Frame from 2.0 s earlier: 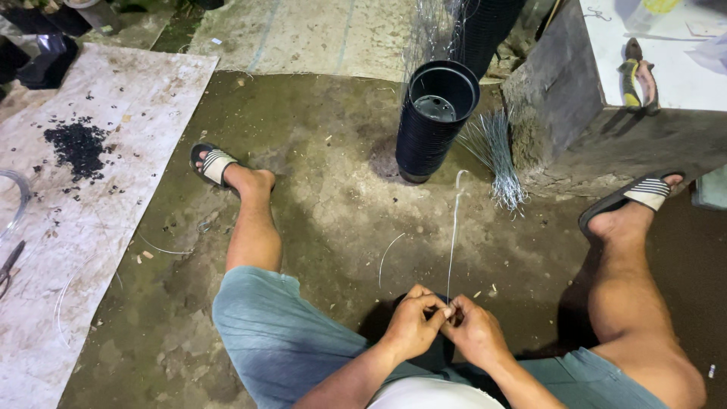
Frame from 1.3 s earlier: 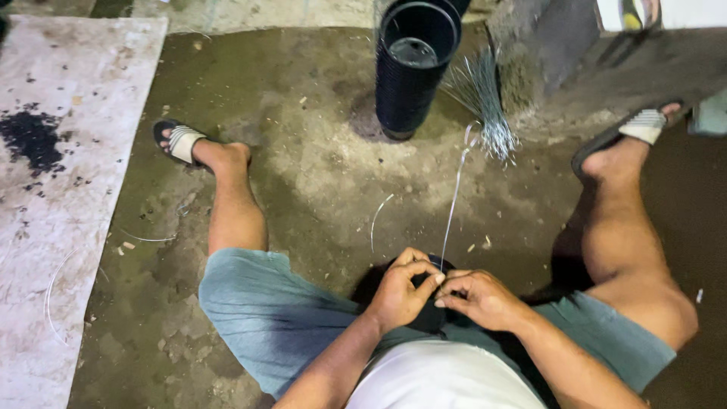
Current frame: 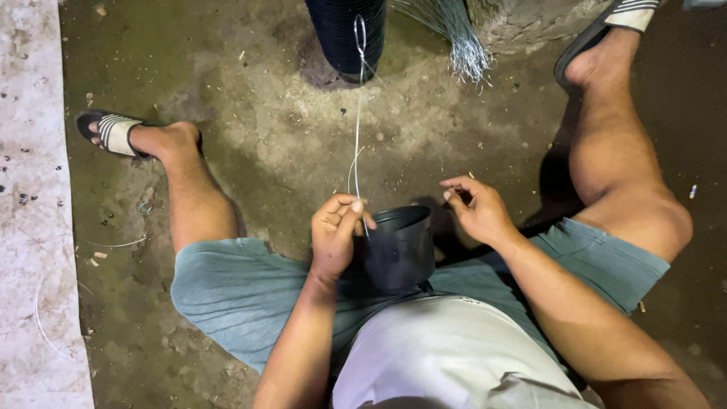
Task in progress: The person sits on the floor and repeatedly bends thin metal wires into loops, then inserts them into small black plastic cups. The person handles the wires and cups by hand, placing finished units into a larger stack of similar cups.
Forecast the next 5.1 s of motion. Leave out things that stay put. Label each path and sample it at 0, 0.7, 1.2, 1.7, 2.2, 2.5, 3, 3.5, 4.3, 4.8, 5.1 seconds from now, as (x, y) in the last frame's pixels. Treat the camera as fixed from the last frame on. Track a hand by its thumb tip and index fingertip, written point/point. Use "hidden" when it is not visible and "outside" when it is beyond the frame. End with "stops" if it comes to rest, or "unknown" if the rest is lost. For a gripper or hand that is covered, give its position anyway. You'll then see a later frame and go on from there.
small black plastic pot: (398, 247) (396, 258) (384, 266) (397, 260) (414, 242) (407, 231) (401, 237) (400, 236) (393, 232) stops
thin wire hanger with hook: (359, 119) (381, 128) (378, 132) (353, 144) (342, 144) (331, 149) (332, 154) (335, 151) (320, 163) (335, 150) (361, 142)
left hand: (359, 204)/(366, 204) (352, 206)/(360, 206) (333, 206)/(342, 207) (335, 203)/(358, 211) (406, 237)/(406, 223) (395, 229)/(395, 219) (396, 228)/(396, 215) (398, 230)/(395, 217) (400, 232)/(394, 217) (404, 233)/(400, 220) (405, 244)/(404, 230)
right hand: (445, 196)/(446, 186) (430, 211)/(430, 204) (446, 198)/(448, 195) (419, 192)/(413, 194) (419, 189)/(418, 186) (423, 195)/(421, 186) (411, 215)/(405, 210) (411, 216)/(407, 210) (407, 217)/(404, 208) (411, 223)/(412, 219) (414, 234)/(415, 215)

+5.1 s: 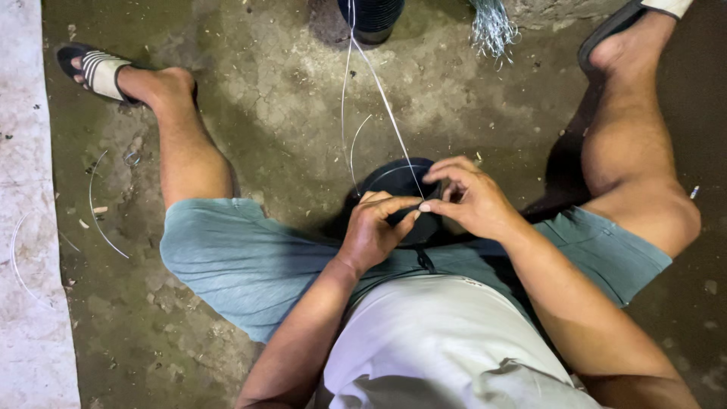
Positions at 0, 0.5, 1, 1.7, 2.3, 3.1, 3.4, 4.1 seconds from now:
small black plastic pot: (403, 200) (405, 194) (406, 206) (408, 218) (408, 222) (401, 217) (403, 202) (411, 188)
thin wire hanger with hook: (381, 102) (391, 109) (381, 106) (368, 111) (375, 111) (372, 111) (376, 118) (401, 152)
left hand: (416, 217)/(417, 202) (419, 224)/(422, 212) (415, 210)/(405, 199) (410, 200)/(412, 201) (415, 205)/(413, 202) (417, 208)/(413, 207) (343, 123)/(320, 95) (400, 140)/(409, 115)
right hand: (426, 207)/(429, 187) (426, 214)/(433, 206) (426, 219)/(423, 203) (419, 207)/(420, 205) (418, 219)/(427, 211) (418, 230)/(418, 224) (428, 226)/(427, 221) (436, 214)/(434, 210)

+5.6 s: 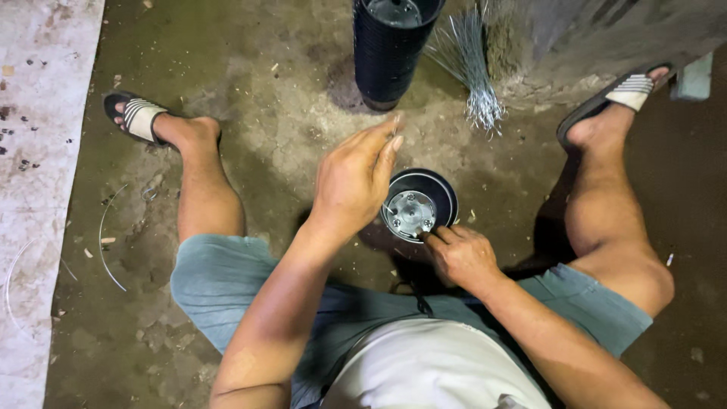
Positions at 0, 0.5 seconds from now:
small black plastic pot: (418, 206) outside
thin wire hanger with hook: (400, 170) outside
left hand: (398, 143)/(398, 112) (374, 190)/(347, 155)
right hand: (434, 249)/(425, 234) (477, 46)/(475, 39)

